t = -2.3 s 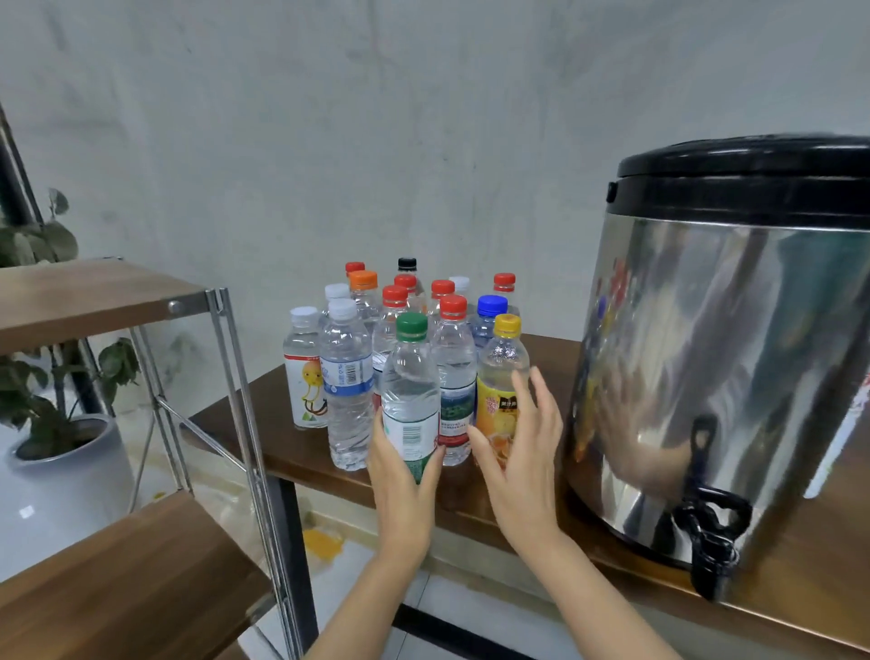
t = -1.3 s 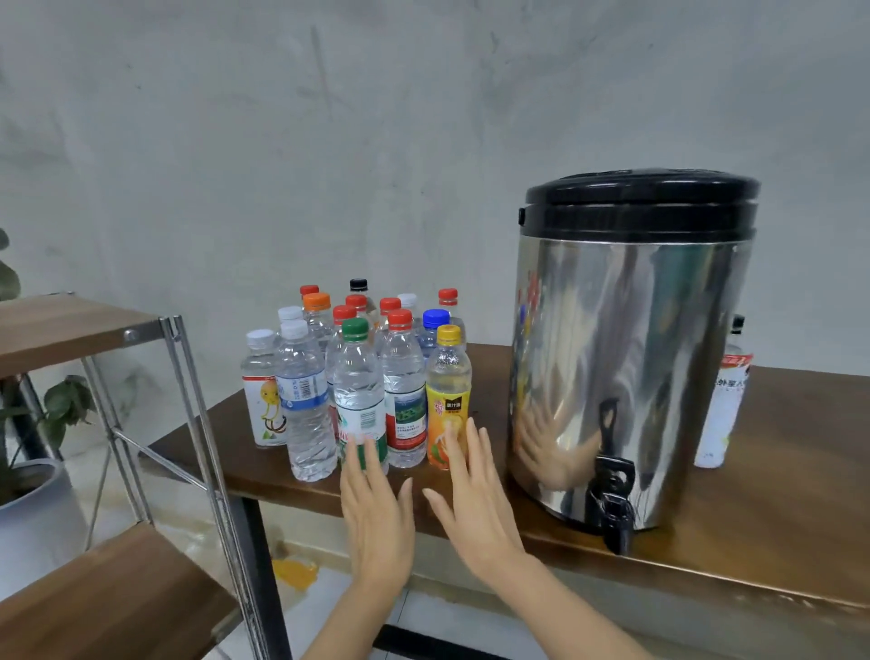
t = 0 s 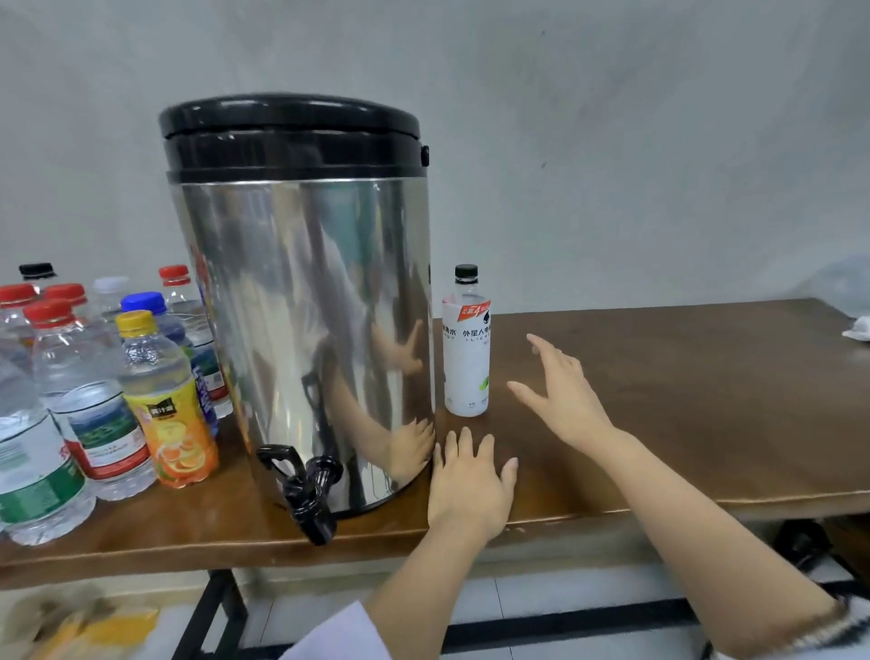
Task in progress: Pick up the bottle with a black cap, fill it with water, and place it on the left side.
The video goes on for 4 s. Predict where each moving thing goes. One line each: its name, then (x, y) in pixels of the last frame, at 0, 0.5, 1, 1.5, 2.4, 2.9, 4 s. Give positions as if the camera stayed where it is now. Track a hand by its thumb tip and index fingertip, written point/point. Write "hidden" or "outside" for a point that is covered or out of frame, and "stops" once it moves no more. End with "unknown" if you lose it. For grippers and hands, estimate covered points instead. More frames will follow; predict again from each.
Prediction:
white-labeled plastic bottle: (466, 347) (467, 349) (512, 359) (478, 471) outside outside outside
black bottle cap: (466, 272) (466, 272) (504, 275) (466, 331) (132, 582) (170, 504) hidden
left hand: (508, 452)/(485, 427) (496, 450)/(485, 428) (495, 450)/(487, 447) (384, 370)/(418, 349) (172, 526)/(189, 490) (203, 490)/(201, 481) (293, 459)/(311, 419)
right hand: (511, 381)/(530, 334) (448, 335)/(490, 288) (486, 343)/(514, 289) (447, 436)/(479, 344) outside/(199, 545) outside/(257, 539) (314, 647)/(361, 553)

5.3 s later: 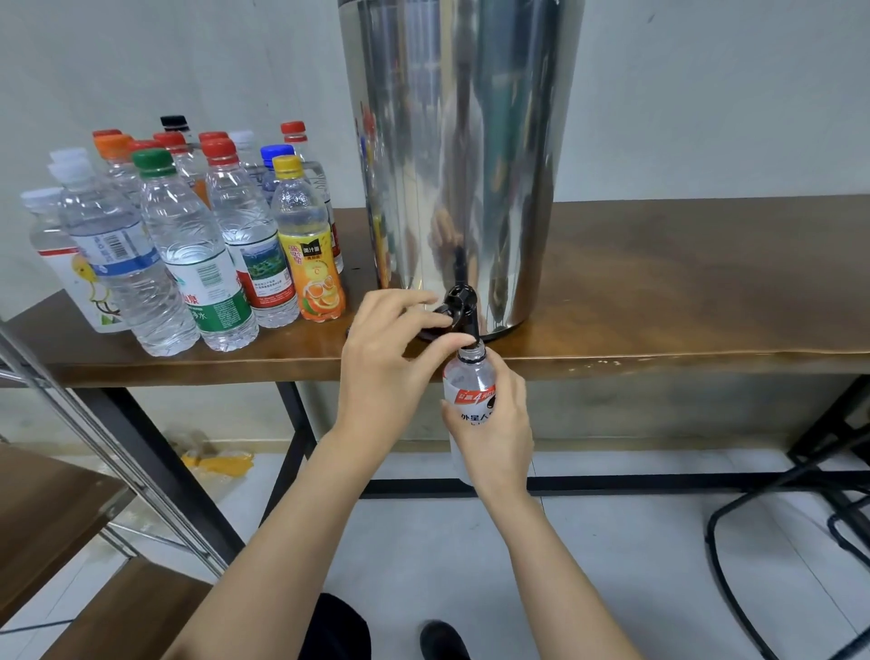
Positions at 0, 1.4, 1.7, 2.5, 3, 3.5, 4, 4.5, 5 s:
white-labeled plastic bottle: (472, 412) (471, 413) (484, 414) (482, 414) (482, 420) (486, 423) (485, 416) stops
black dispenser tap lever: (438, 321) (440, 309) (455, 310) stops
left hand: (460, 329)/(442, 319) (437, 322)/(448, 313) (448, 323)/(462, 313) stops
right hand: (443, 398)/(484, 348) (441, 398)/(484, 354) (457, 399)/(500, 354) stops

